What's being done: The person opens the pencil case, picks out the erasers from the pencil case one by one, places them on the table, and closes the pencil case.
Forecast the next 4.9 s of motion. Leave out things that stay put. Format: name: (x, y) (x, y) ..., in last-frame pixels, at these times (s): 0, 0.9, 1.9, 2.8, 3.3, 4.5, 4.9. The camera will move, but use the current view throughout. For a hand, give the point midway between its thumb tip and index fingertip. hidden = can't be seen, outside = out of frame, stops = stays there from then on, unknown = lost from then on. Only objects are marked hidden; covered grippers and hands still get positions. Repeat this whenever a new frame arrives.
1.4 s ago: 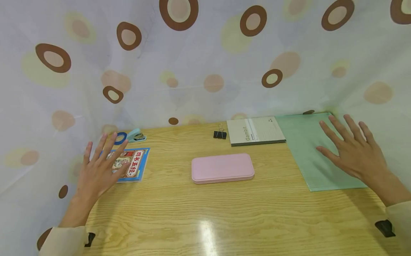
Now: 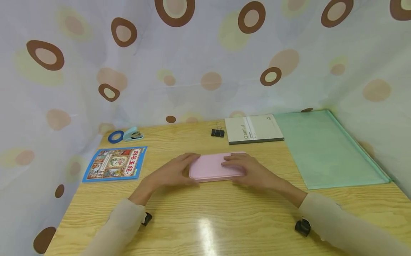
right hand: (231, 171) (225, 170) (223, 167) (224, 163) (224, 164) (233, 151) (237, 141)

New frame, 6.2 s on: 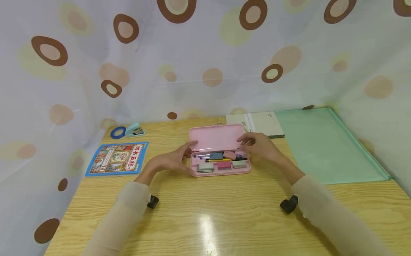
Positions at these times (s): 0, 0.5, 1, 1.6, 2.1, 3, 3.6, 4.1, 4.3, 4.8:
light pink eraser: (229, 154) (228, 154) (229, 154) (249, 141) (257, 143) stops
dark blue eraser: (216, 156) (216, 156) (216, 156) (216, 156) (216, 156) (216, 156) (216, 156) (216, 156) (217, 155) (234, 147)
right hand: (243, 144) (230, 153) (231, 153) (248, 141) (256, 141) (252, 141) (226, 152) (221, 155) (222, 155) (240, 147)

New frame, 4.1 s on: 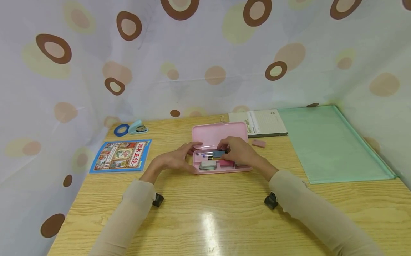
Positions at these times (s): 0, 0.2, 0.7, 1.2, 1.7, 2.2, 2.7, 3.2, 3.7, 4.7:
dark blue eraser: (219, 154) (219, 153) (236, 145) (265, 137) (276, 140) stops
pale green eraser: (241, 161) (241, 161) (241, 161) (241, 161) (241, 161) (241, 161) (241, 161) (242, 160) (246, 154) (260, 150)
right hand: (224, 153) (225, 153) (242, 145) (268, 138) (280, 140) (277, 137) (259, 149) (247, 160) (252, 154) (265, 151)

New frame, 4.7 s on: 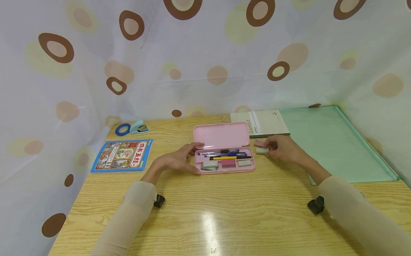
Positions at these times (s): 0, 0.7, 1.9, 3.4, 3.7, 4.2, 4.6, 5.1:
pale green eraser: (244, 163) (244, 163) (243, 164) (275, 147) (279, 151) stops
right hand: (267, 151) (261, 150) (250, 163) (279, 146) (283, 149) (282, 145) (265, 148) (241, 158)

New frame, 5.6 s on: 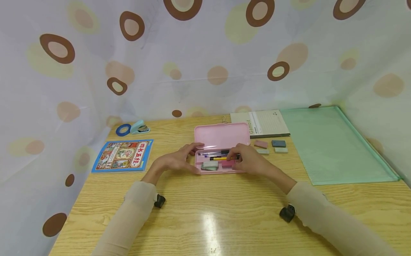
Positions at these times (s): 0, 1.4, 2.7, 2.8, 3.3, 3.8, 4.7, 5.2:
dark pink eraser: (227, 163) (266, 154) hidden hidden hidden (265, 158) stops
light blue eraser: hidden (229, 164) (229, 164) (229, 164) (228, 165) (226, 167) (236, 161) (272, 152)
right hand: (234, 163) (269, 153) (257, 155) (252, 156) (236, 167) (233, 166) (242, 157) (276, 150)

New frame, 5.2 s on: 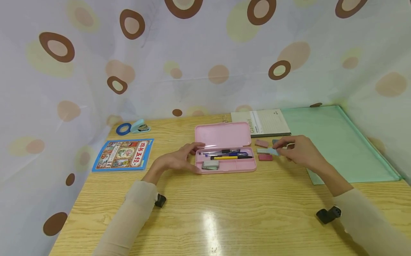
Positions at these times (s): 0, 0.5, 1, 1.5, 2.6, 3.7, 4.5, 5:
light blue eraser: (273, 151) (284, 157) (281, 156) hidden (283, 155) hidden hidden hidden
grayish white eraser: (211, 163) (211, 163) (211, 163) (211, 163) (211, 164) (244, 155) (268, 164) (267, 164)
right hand: (277, 149) (288, 153) (286, 150) (271, 148) (219, 162) (251, 156) (274, 163) (271, 161)

